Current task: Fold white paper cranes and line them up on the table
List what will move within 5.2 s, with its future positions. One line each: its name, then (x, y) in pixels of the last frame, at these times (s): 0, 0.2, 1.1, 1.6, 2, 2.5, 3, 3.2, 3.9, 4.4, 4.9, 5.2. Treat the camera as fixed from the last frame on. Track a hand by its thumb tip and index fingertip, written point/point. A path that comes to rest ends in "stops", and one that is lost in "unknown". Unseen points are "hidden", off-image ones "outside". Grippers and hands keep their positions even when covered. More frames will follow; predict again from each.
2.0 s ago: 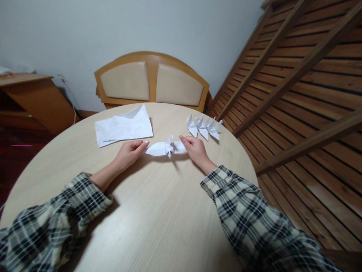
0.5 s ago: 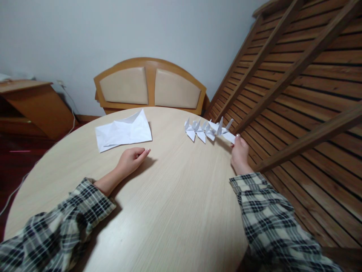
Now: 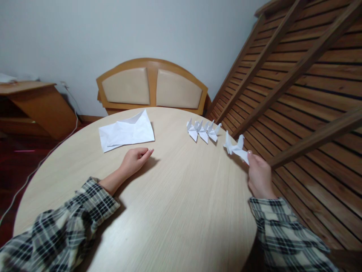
white paper crane: (235, 149) (225, 151) (221, 147) stops
creased white paper sheet: (132, 130) (132, 130) (132, 130) (132, 130) (133, 129) (134, 128) (142, 133) (149, 142) (158, 154) (163, 158) (167, 159) (167, 159)
right hand: (246, 151)/(242, 154) (236, 155)/(233, 159) (233, 132)/(236, 145) (177, 145)/(184, 155) (176, 153)/(184, 163) (176, 155)/(183, 165) (177, 153)/(179, 155) (180, 153)/(177, 148) (180, 160)/(171, 157) (183, 160)/(177, 159) (187, 159)/(180, 158) (188, 159)/(180, 159)

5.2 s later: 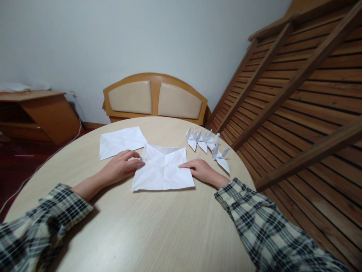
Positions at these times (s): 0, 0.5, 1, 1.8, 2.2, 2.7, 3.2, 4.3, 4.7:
creased white paper sheet: (164, 168) (164, 161) (163, 158) (163, 160) (162, 161) (163, 160) (164, 166) stops
left hand: (139, 166)/(144, 165) (137, 166)/(142, 167) (140, 166)/(140, 167) (143, 165)/(141, 162) (159, 185)/(164, 173) (160, 184)/(165, 173) (163, 187)/(168, 181) (161, 176)/(165, 165) (161, 175)/(165, 164)
right hand: (185, 169)/(178, 168) (187, 168)/(180, 166) (185, 165)/(190, 172) (183, 167)/(193, 172) (183, 167)/(193, 173) (173, 176)/(170, 166) (168, 190)/(165, 170) (167, 194)/(164, 171) (166, 194)/(165, 169)

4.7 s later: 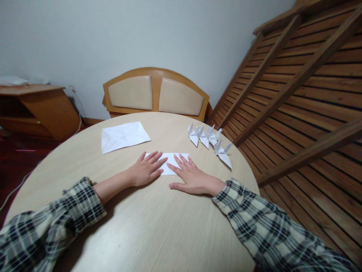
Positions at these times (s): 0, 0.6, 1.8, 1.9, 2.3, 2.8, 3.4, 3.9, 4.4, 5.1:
left hand: (163, 170)/(167, 159) (164, 172)/(167, 159) (163, 173)/(165, 158) (163, 173)/(165, 158) (163, 173)/(165, 159) (160, 169)/(164, 158) (159, 169)/(163, 157) (159, 168)/(163, 156) (158, 168)/(163, 157) (157, 165)/(165, 160)
right hand: (168, 188)/(167, 164) (169, 187)/(168, 163) (163, 180)/(164, 157) (162, 179)/(165, 157) (166, 178)/(171, 156) (173, 174)/(180, 155) (169, 178)/(167, 156) (171, 180)/(168, 162) (177, 174)/(172, 169) (180, 173)/(177, 175)

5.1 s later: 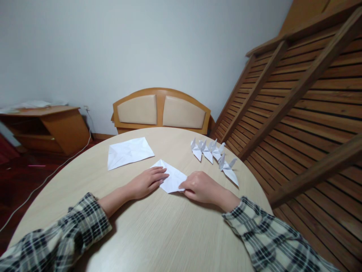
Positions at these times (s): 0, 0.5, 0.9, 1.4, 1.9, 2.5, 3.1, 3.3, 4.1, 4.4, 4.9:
right hand: (185, 190)/(182, 192) (181, 181)/(182, 185) (182, 179)/(180, 174) (182, 177)/(179, 165) (181, 177)/(180, 168) (181, 177)/(180, 175) (184, 178)/(180, 175) (184, 177)/(181, 175) (193, 174)/(187, 169) (181, 180)/(175, 174) (165, 205)/(168, 185)

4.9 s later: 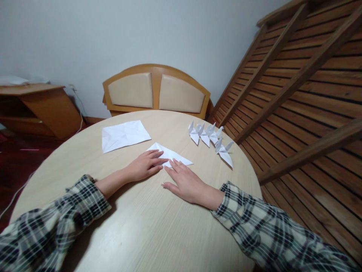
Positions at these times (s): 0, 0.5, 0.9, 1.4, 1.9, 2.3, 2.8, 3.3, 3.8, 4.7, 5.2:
creased white paper sheet: (168, 156) (169, 155) (169, 155) (168, 156) (168, 156) (168, 156) (168, 156) (166, 155) (169, 147) (159, 152) (162, 151)
left hand: (163, 167)/(168, 161) (162, 167)/(168, 161) (162, 167)/(168, 161) (162, 167)/(168, 161) (162, 167)/(168, 161) (162, 167)/(168, 161) (163, 169)/(168, 161) (162, 167)/(167, 161) (153, 152)/(158, 150) (151, 149)/(153, 148) (153, 152)/(155, 153)
right hand: (161, 185)/(165, 167) (160, 185)/(163, 167) (160, 185)/(163, 167) (163, 182)/(168, 165) (176, 171)/(176, 165) (179, 166)/(177, 166) (179, 164)/(178, 166) (179, 164)/(179, 165) (180, 157)/(180, 136) (173, 174)/(160, 163) (177, 166)/(165, 163)

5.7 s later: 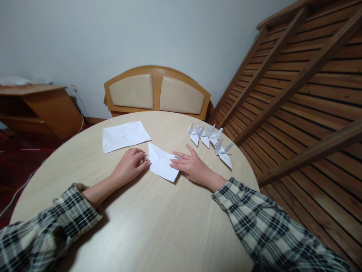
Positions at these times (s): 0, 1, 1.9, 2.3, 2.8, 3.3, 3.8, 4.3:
left hand: (150, 162)/(146, 163) (152, 168)/(160, 163) (157, 174)/(163, 171) (158, 176)/(166, 174) (158, 177)/(167, 170) (160, 179)/(171, 175) (160, 179)/(170, 176) (161, 183)/(170, 180)
right hand: (178, 168)/(169, 168) (179, 173)/(174, 171) (180, 165)/(177, 167) (178, 159)/(182, 163) (180, 158)/(180, 156) (180, 158)/(178, 157) (173, 176)/(166, 173) (178, 175)/(168, 175)

